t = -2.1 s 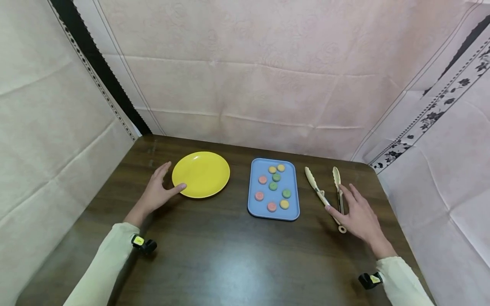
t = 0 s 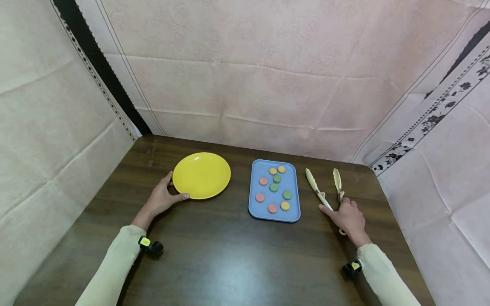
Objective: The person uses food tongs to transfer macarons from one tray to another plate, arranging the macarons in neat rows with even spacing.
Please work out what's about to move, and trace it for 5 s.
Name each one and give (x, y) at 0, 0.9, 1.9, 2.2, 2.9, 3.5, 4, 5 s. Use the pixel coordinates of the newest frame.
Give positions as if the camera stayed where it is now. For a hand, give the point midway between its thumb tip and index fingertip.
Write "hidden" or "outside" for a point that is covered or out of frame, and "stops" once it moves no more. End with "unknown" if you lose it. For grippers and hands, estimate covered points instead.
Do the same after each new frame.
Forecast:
cream food tongs: (331, 197) (335, 193) (342, 191) (338, 193) (324, 203) (318, 211) stops
right hand: (330, 205) (337, 199) (350, 200) (345, 202) (334, 210) (327, 217) stops

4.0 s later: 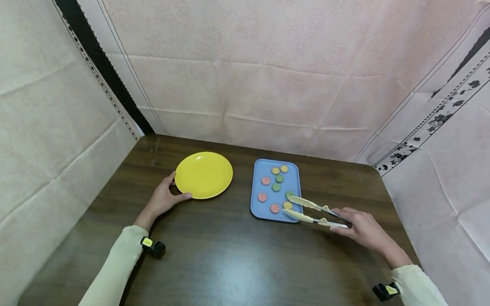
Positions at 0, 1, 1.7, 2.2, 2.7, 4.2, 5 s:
cream food tongs: (319, 214) (318, 214) (318, 215) (318, 210) (313, 194) (246, 163) (226, 162)
yellow macaron: (288, 206) (288, 206) (288, 204) (288, 198) (281, 182) (220, 156) (201, 156)
right hand: (328, 219) (328, 219) (328, 220) (327, 215) (321, 201) (256, 168) (233, 166)

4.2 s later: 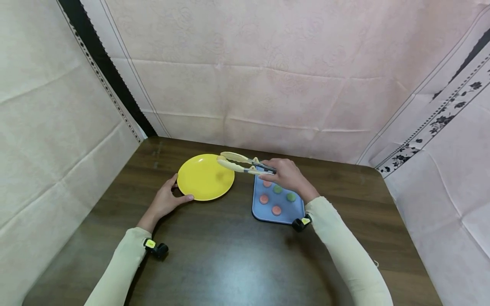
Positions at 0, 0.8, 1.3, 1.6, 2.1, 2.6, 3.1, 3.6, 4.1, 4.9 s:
cream food tongs: (248, 165) (228, 164) (221, 165) (219, 168) (220, 168) (233, 164) (264, 169) (288, 186) (303, 200) (307, 216)
yellow macaron: (222, 158) (203, 158) (201, 161) (198, 164) stops
right hand: (258, 170) (235, 168) (229, 169) (227, 170) (228, 170) (241, 169) (273, 177) (298, 192) (312, 208) (317, 221)

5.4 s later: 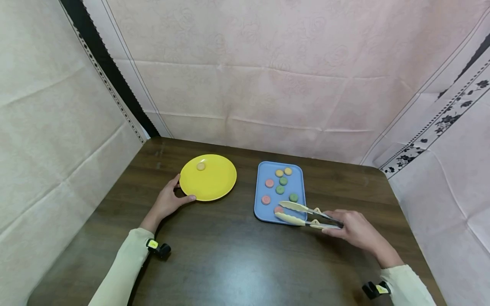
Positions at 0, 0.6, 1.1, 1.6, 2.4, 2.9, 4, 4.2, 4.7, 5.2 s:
cream food tongs: (310, 217) (310, 217) (309, 216) (306, 202) (287, 177) (267, 168) (237, 166) (234, 166) (231, 168) (234, 166)
pink macaron: (279, 210) (278, 210) (278, 209) (275, 192) (257, 167) (238, 160) (214, 160) (212, 161) (210, 164) (210, 165)
right hand: (321, 221) (320, 220) (320, 221) (316, 208) (297, 183) (277, 174) (244, 171) stops

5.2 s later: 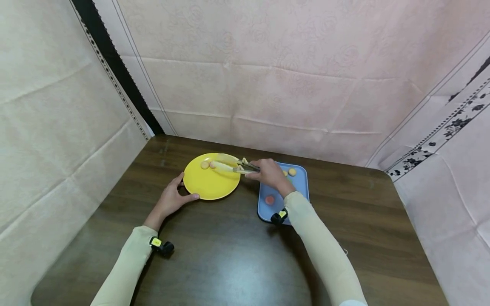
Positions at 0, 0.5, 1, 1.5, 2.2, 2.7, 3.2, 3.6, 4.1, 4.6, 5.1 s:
cream food tongs: (238, 166) (263, 159) (295, 176) (301, 197) (299, 210) (298, 210) (299, 211) (299, 211) (296, 199) (283, 181) (263, 167)
pink macaron: (269, 200) (269, 200) (269, 200) (269, 200) (269, 200) (269, 200) (271, 199) (272, 198) (269, 186) (254, 169) (237, 159)
right hand: (246, 169) (273, 166) (306, 183) (311, 205) (307, 216) (306, 218) (307, 218) (308, 217) (306, 206) (292, 189) (271, 175)

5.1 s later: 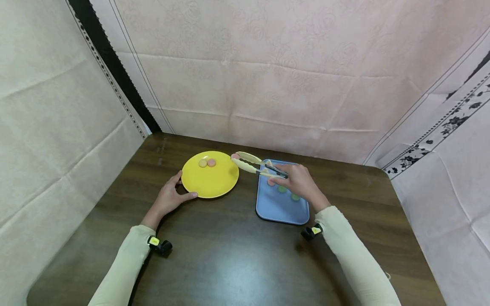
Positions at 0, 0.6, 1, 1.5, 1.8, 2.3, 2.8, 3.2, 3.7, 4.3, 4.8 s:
cream food tongs: (261, 166) (247, 164) (244, 165) (242, 166) (243, 164) (271, 163) (307, 177) (318, 198) (324, 207) stops
pink macaron: (235, 157) (223, 157) (222, 158) stops
right hand: (269, 173) (254, 169) (251, 170) (249, 171) (252, 169) (279, 169) (314, 185) (326, 206) (333, 216) stops

